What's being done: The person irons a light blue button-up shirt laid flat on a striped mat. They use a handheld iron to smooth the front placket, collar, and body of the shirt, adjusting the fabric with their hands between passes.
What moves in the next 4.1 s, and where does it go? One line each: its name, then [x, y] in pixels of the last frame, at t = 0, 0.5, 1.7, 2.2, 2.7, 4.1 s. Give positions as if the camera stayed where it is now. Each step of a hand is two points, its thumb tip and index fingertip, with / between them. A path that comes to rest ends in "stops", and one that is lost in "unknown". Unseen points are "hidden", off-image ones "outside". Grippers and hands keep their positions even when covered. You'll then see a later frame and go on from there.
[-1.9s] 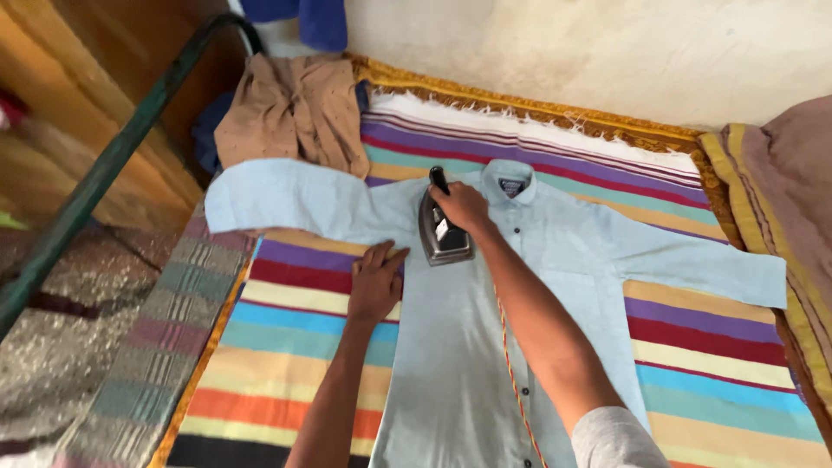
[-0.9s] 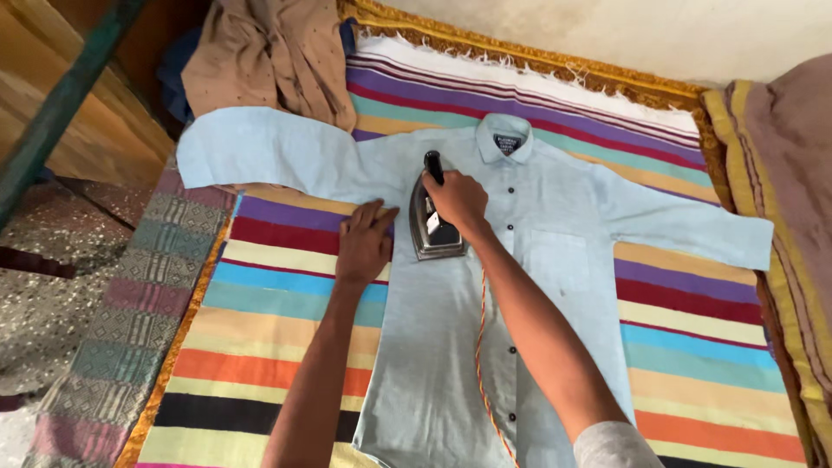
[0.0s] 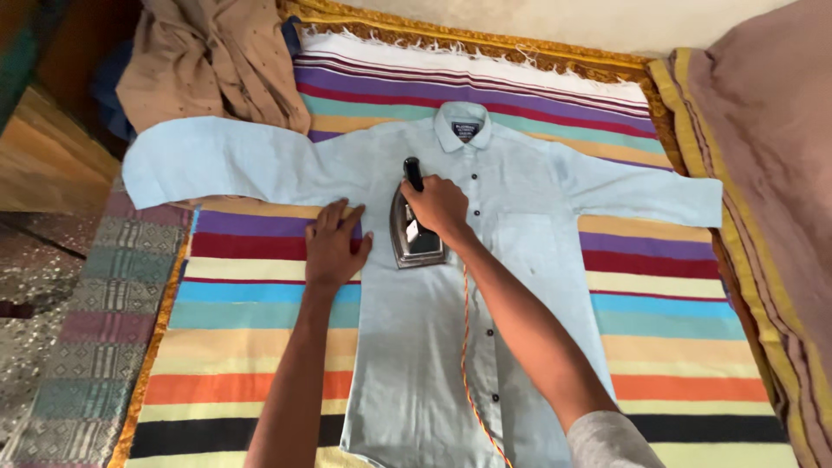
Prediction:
chrome iron with black handle: [416, 221] [417, 176] [416, 247] [415, 320] [407, 356] [413, 411]
left hand: [368, 236]/[361, 207] [368, 236]/[361, 207] [369, 244]/[363, 218] [367, 241]/[358, 219] [362, 256]/[354, 261] [354, 439]/[337, 453]
right hand: [402, 181]/[423, 197] [410, 138]/[425, 158] [409, 205]/[426, 223] [404, 280]/[428, 305] [400, 323]/[428, 354] [395, 376]/[428, 408]

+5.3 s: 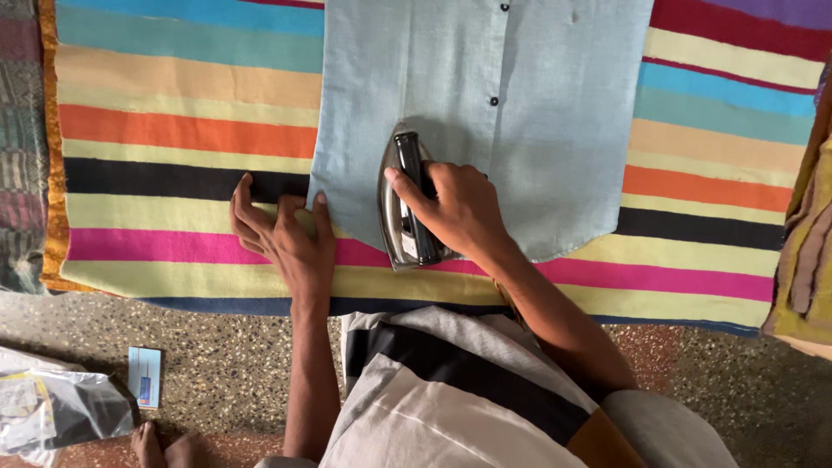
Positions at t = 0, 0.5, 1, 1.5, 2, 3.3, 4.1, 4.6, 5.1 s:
chrome iron with black handle: [410, 202] [424, 76] [433, 145] [440, 184] [433, 179] [439, 191] [424, 156] [425, 184] [359, 176]
left hand: [324, 200]/[306, 208] [321, 201]/[304, 213] [323, 203]/[307, 216] [321, 204]/[305, 223] [320, 207]/[304, 222] [321, 209]/[304, 221] [312, 201]/[299, 207] [310, 195]/[299, 201] [305, 199]/[299, 196]
right hand: [390, 176]/[414, 199] [414, 10]/[444, 61] [416, 97]/[440, 148] [422, 145]/[441, 187] [410, 143]/[437, 182] [416, 161]/[445, 190] [410, 121]/[447, 103] [409, 163]/[437, 142] [331, 166]/[344, 136]

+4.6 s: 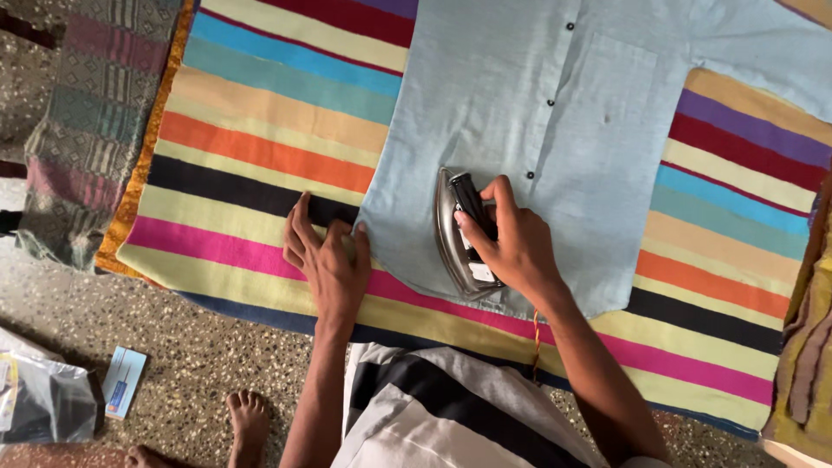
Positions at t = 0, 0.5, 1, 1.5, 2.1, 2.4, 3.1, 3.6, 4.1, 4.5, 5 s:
chrome iron with black handle: [469, 234] [414, 217] [451, 236] [485, 258] [486, 252] [546, 303] [626, 328] [501, 225] [499, 206] [506, 205] [495, 203]
left hand: [362, 228]/[350, 231] [354, 231]/[349, 228] [357, 223]/[349, 230] [355, 224]/[348, 237] [359, 233]/[351, 238] [370, 236]/[351, 215] [497, 350]/[520, 297] [494, 200]/[493, 182] [522, 217]/[518, 181] [512, 218]/[518, 186] [504, 235]/[514, 194]
right hand: [459, 214]/[486, 200] [392, 204]/[408, 182] [427, 242]/[445, 220] [471, 269]/[490, 251] [465, 248]/[485, 240] [546, 303]/[555, 303] [640, 317]/[632, 315] [509, 230]/[496, 224] [459, 250]/[464, 220] [541, 272]/[532, 258] [508, 289]/[513, 276]

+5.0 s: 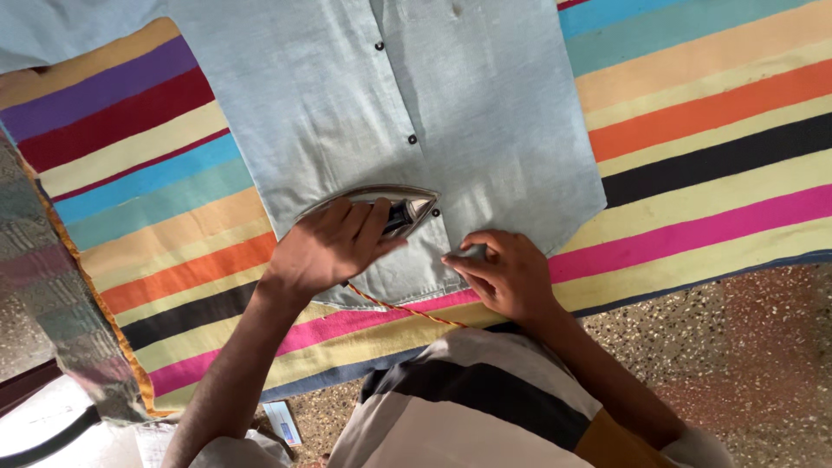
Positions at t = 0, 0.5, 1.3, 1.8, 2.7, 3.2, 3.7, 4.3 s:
chrome iron with black handle: [368, 224] [373, 222] [376, 193] [377, 184] [378, 203] [378, 196] [365, 189] [362, 160]
left hand: [402, 242]/[379, 203] [398, 227]/[395, 202] [404, 188]/[379, 169] [406, 179]/[381, 156] [389, 199]/[414, 182] [385, 175]/[403, 162] [376, 182]/[349, 156] [373, 137]/[347, 110]

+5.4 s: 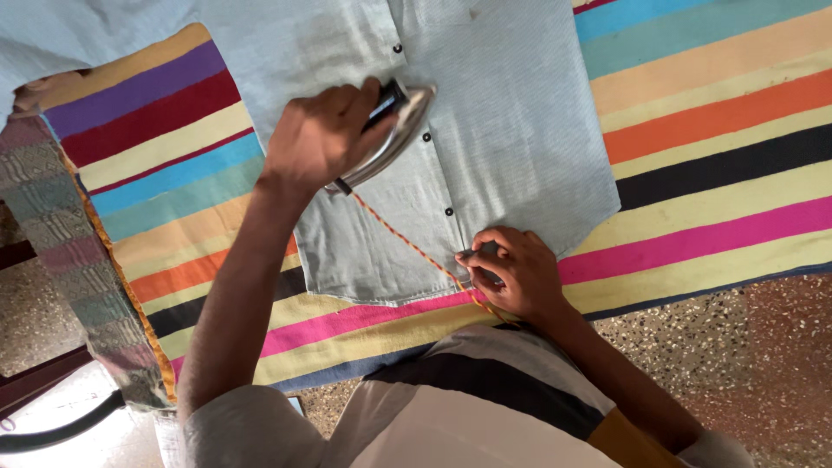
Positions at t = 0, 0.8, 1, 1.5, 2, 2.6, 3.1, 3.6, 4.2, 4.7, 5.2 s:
chrome iron with black handle: [377, 133] [378, 113] [380, 127] [353, 86] [340, 63] [340, 48] [337, 26] [334, 14] [336, 11] [344, 28] [335, 4]
left hand: [392, 111]/[371, 78] [391, 87]/[367, 56] [386, 109]/[360, 78] [363, 44]/[329, 19] [355, 45]/[327, 7] [360, 15]/outside outside outside outside [371, 8]/outside outside

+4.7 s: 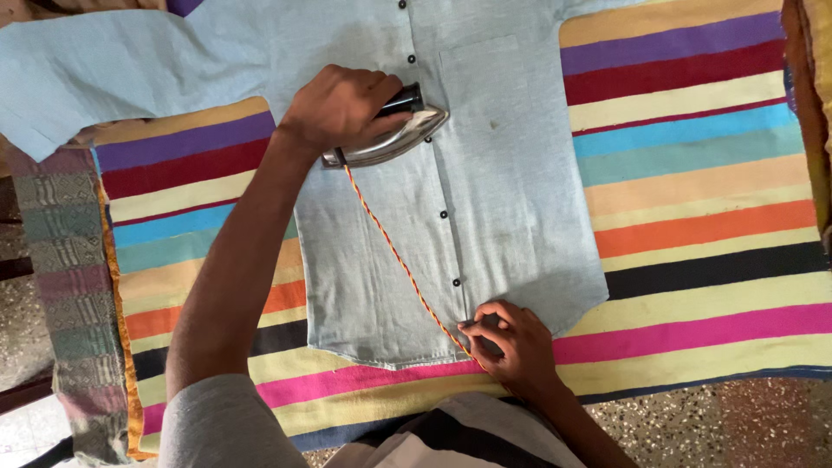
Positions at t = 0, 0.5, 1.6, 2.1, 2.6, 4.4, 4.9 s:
chrome iron with black handle: [383, 126] [379, 109] [379, 103] [346, 84] [357, 80] hidden [362, 61]
left hand: [407, 116]/[384, 97] [402, 82]/[374, 70] [404, 79]/[374, 66] [359, 50]/[326, 50] [378, 42]/[345, 33] unknown
right hand: [470, 339]/[467, 330] [470, 338]/[468, 329] [472, 337]/[468, 328] [471, 339]/[469, 329] [475, 341]/[473, 334] [461, 359]/[470, 348] [461, 360]/[473, 349]

